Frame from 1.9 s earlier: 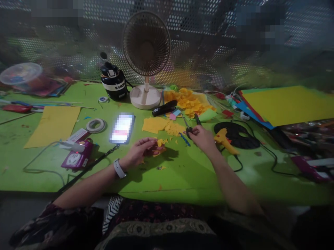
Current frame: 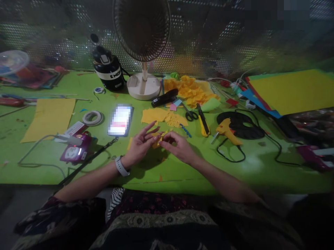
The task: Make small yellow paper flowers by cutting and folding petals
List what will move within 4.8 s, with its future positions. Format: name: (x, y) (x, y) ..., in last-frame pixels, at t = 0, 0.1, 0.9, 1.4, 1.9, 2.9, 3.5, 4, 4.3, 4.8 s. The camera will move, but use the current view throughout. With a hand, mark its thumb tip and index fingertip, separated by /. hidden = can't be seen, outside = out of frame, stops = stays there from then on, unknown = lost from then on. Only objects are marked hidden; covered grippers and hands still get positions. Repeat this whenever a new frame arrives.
left hand: (158, 139)/(156, 122) (158, 138)/(158, 124) (156, 147)/(154, 145) (158, 136)/(155, 136) (160, 140)/(159, 130) (159, 141)/(161, 133) (162, 144)/(162, 134) (162, 143)/(161, 133) stops
right hand: (159, 142)/(162, 143) (157, 144)/(158, 145) (163, 140)/(167, 143) (167, 135)/(169, 138) (166, 138)/(168, 141) stops

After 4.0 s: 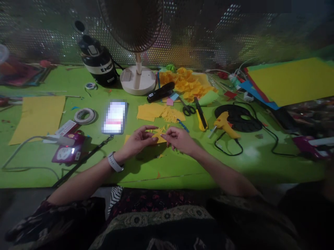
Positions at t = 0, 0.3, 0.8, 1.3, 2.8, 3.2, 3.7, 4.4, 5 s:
folded yellow paper petals: (160, 138) (160, 138) (160, 137) (161, 138) (171, 145) (172, 146) (172, 146) (182, 131) (180, 136)
black stapler: (161, 92) (161, 92) (161, 92) (161, 92) (161, 92) (164, 90) (164, 88) (162, 124) (166, 129)
left hand: (159, 140)/(158, 130) (159, 139)/(157, 129) (158, 137)/(156, 130) (158, 138)/(157, 131) (159, 112)/(157, 111) (163, 94)/(163, 83) (164, 90)/(163, 84) (163, 130)/(163, 124) (167, 135)/(169, 128)
right hand: (160, 135)/(167, 139) (160, 135)/(167, 138) (160, 136)/(166, 139) (159, 137)/(166, 139) (172, 143)/(178, 146) (174, 144)/(180, 147) (174, 145)/(180, 147) (184, 130)/(190, 133) (182, 134)/(189, 137)

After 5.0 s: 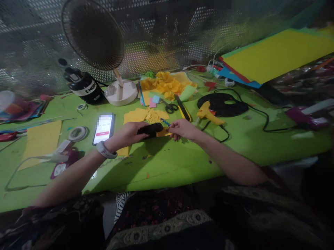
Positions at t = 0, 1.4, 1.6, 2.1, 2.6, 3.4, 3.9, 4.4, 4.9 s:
folded yellow paper petals: (163, 133) (159, 140) stops
black stapler: (148, 130) (147, 139) stops
left hand: (148, 135)/(151, 128) (155, 120)/(153, 127) (154, 122)/(152, 123) (152, 123)/(154, 125) (152, 123)/(153, 121) stops
right hand: (165, 132)/(171, 133) (164, 138)/(165, 137) stops

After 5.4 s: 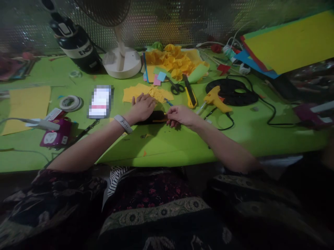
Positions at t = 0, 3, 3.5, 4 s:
black stapler: (150, 117) (144, 118) (137, 118) (139, 114)
left hand: (154, 102)/(156, 101) (155, 92)/(154, 76) (162, 104)/(162, 97) (172, 109)/(171, 92)
right hand: (165, 119)/(168, 117) (165, 74)/(158, 64) (133, 118)/(134, 115) (136, 131)/(133, 112)

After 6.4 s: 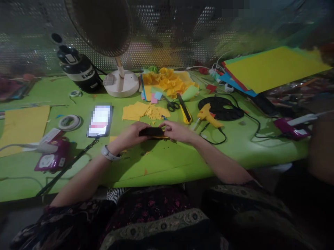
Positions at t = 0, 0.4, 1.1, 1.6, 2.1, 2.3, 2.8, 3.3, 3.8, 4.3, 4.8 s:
folded yellow paper petals: (161, 137) (160, 137) (169, 118) (156, 122) (148, 120) (149, 121) stops
black stapler: (150, 132) (149, 132) (145, 130) (137, 129) stops
left hand: (149, 136)/(153, 130) (150, 136)/(150, 131) (143, 132)/(146, 127) (151, 124)/(150, 115) (144, 121)/(140, 116) (145, 122)/(141, 117) (145, 122)/(141, 117) stops
right hand: (164, 135)/(159, 130) (161, 137)/(158, 132) (168, 117)/(167, 111) (161, 123)/(154, 113) (154, 124)/(147, 112) (154, 126)/(149, 114) stops

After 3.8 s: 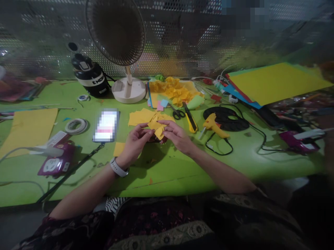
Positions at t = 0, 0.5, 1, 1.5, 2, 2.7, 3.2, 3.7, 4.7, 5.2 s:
folded yellow paper petals: (158, 129) (158, 130) (158, 130) (160, 133) (159, 137) (161, 140) (159, 140) (160, 142) (160, 132) (159, 131)
left hand: (154, 131)/(150, 126) (154, 131)/(149, 126) (155, 132)/(150, 126) (156, 135)/(156, 132) (157, 135)/(157, 139) (162, 146)/(161, 142) (161, 143)/(160, 143) (162, 144)/(156, 146) (161, 141)/(157, 124) (155, 136)/(156, 129)
right hand: (162, 132)/(158, 123) (163, 131)/(158, 123) (162, 133)/(157, 124) (161, 136)/(157, 128) (161, 140)/(157, 136) (163, 141)/(156, 134) (160, 138)/(154, 134) (159, 136)/(153, 131) (164, 131)/(159, 122) (162, 135)/(158, 122)

